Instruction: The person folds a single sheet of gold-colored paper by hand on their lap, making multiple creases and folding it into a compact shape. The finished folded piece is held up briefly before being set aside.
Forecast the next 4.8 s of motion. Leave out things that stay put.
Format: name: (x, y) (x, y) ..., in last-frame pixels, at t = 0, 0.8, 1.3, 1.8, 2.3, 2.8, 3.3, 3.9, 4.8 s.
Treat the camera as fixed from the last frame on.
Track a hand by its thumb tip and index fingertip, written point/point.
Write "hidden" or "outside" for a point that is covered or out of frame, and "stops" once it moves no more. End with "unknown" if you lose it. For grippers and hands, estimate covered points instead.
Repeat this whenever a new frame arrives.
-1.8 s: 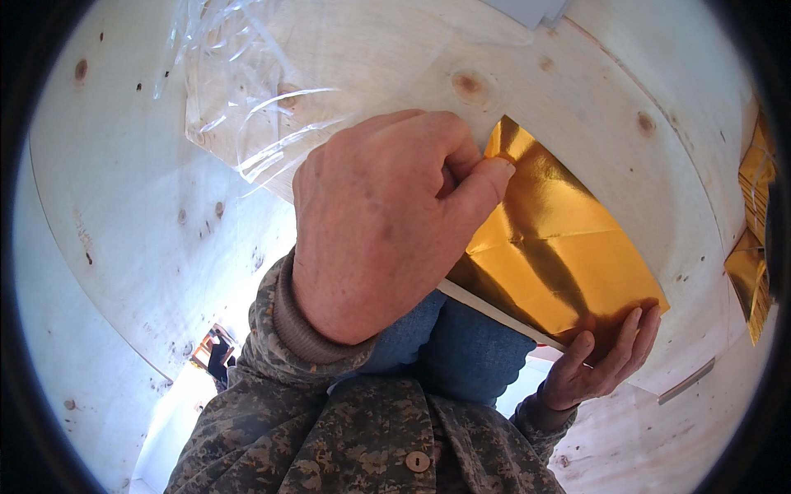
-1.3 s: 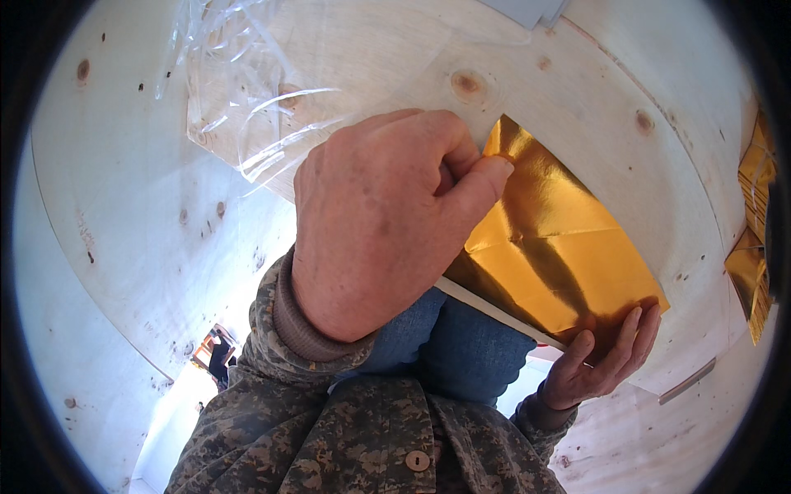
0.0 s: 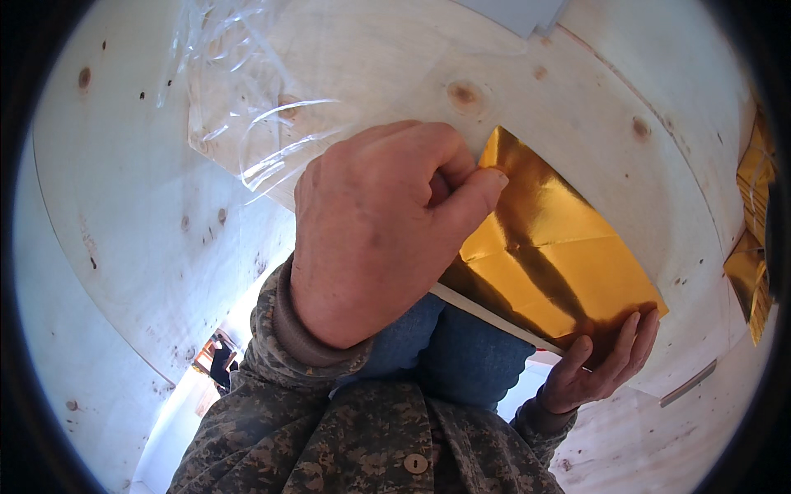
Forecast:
gold foil paper sheet: (551, 253) (551, 252) (548, 251) (547, 251) (552, 269) stops
left hand: (476, 175)/(448, 189) (475, 174)/(444, 188) (476, 173)/(444, 183) (475, 171)/(451, 179) (450, 155)/(428, 174) (426, 137)/(402, 163) (428, 136)/(401, 162) (430, 135)/(408, 159) (421, 135)/(402, 155)

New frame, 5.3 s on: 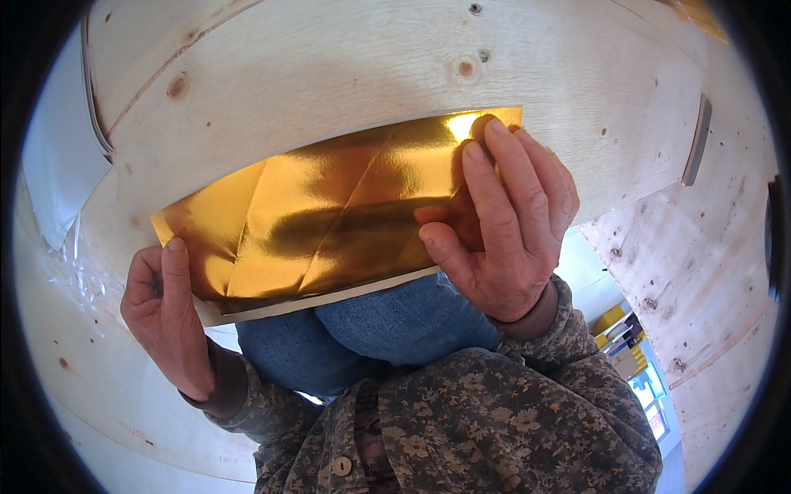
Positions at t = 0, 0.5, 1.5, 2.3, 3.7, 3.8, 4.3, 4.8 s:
gold foil paper sheet: (331, 215) (331, 215) (333, 215) (308, 217) (327, 203) (322, 202) (300, 166) (305, 151)
left hand: (170, 240)/(180, 257) (169, 240)/(180, 255) (168, 239)/(180, 257) (190, 231)/(196, 249) (191, 216)/(197, 232) (194, 210)/(189, 224) (471, 202)/(435, 123) (469, 216)/(457, 137)
right hand: (420, 226)/(464, 148) (418, 228)/(466, 148) (420, 226)/(468, 147) (452, 216)/(483, 140) (500, 176)/(480, 126) (506, 168)/(478, 124) (487, 133)/(461, 105) (495, 113)/(458, 86)

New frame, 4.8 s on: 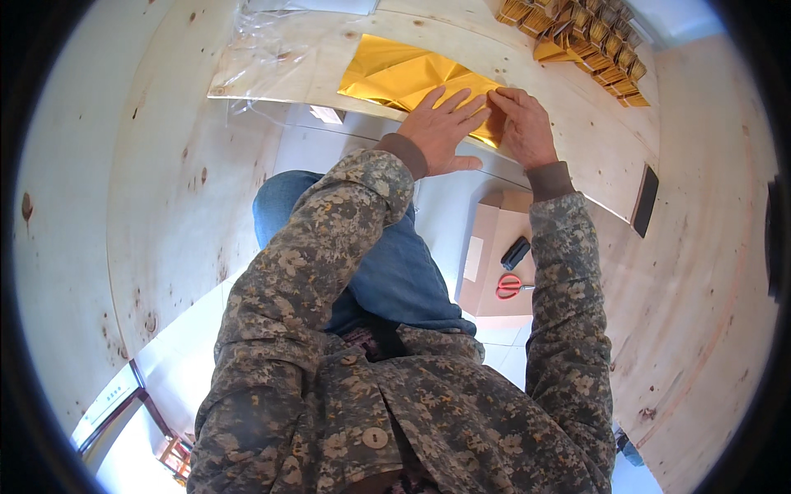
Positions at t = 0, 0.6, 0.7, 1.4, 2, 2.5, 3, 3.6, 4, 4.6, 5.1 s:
gold foil paper sheet: (423, 85) (425, 85) (425, 84) (429, 80) (429, 78) (431, 80) (432, 79) (433, 84) (436, 93) stops
left hand: (476, 165)/(486, 110) (466, 173)/(491, 134) (470, 178)/(492, 136) (471, 169)/(496, 139) (471, 165)/(484, 122) (434, 155)/(439, 106) (408, 148)/(398, 89) (365, 126)/(343, 74) (418, 106)/(399, 58) (399, 107)/(390, 58) (406, 107)/(390, 59)
right hand: (505, 116)/(493, 95) (500, 111)/(493, 93) (500, 110)/(493, 92) (499, 108)/(495, 91) (496, 112)/(494, 89) (499, 111)/(497, 90) (500, 111)/(498, 89) (500, 115)/(498, 93) (504, 127)/(501, 102) (510, 135)/(508, 112) (510, 135)/(510, 113)

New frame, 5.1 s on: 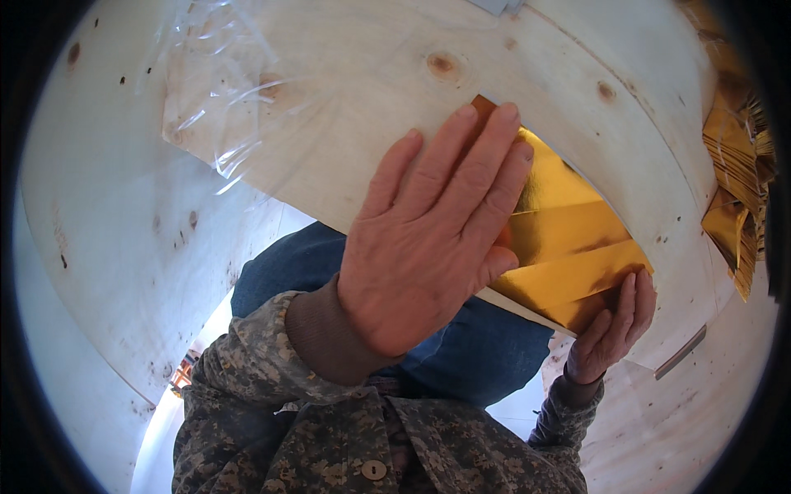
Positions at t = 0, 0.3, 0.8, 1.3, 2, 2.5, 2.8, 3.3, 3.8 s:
gold foil paper sheet: (556, 230) (550, 232) (544, 232) (539, 230) (536, 227) stops
left hand: (507, 260)/(519, 150) (473, 191)/(444, 92) (457, 126)/(450, 113) (455, 116)/(440, 110) (453, 117)/(437, 113) (450, 115)/(435, 110) (459, 114)/(435, 88) (464, 116)/(438, 82) (454, 112)/(437, 81)

